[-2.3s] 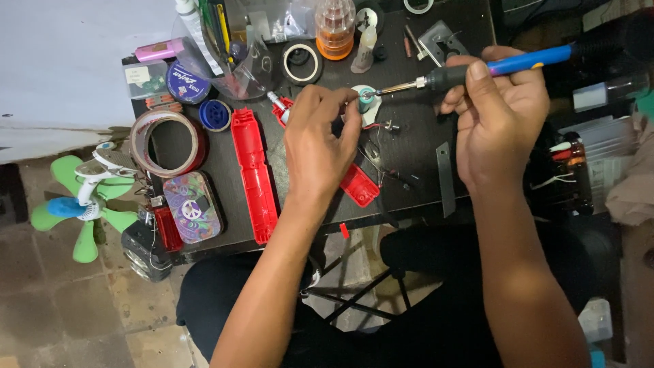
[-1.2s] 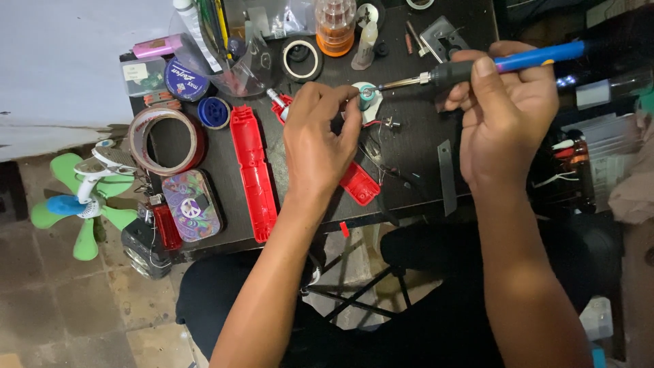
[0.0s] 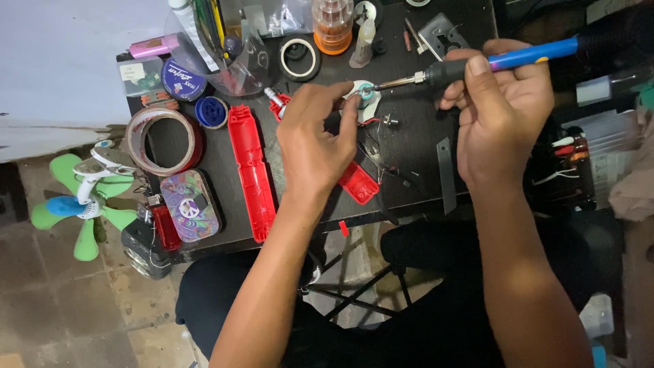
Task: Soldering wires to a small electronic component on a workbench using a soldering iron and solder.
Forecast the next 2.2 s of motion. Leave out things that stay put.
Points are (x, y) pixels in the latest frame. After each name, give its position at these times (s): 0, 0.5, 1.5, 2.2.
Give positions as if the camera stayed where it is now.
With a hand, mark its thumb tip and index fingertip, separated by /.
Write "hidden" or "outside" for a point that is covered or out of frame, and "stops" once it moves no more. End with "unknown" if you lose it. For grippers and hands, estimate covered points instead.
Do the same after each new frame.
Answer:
blue and black soldering iron: (468, 67) (470, 67) (513, 55) (538, 55)
thin wires with small switch: (371, 121) (371, 119) (374, 149) (374, 149)
left hand: (352, 96)/(352, 89) (354, 98)/(348, 79) (368, 130)/(361, 123) (322, 106)/(325, 103)
right hand: (474, 60)/(486, 45) (476, 60)/(488, 45) (532, 47)/(538, 34) (561, 47)/(565, 35)

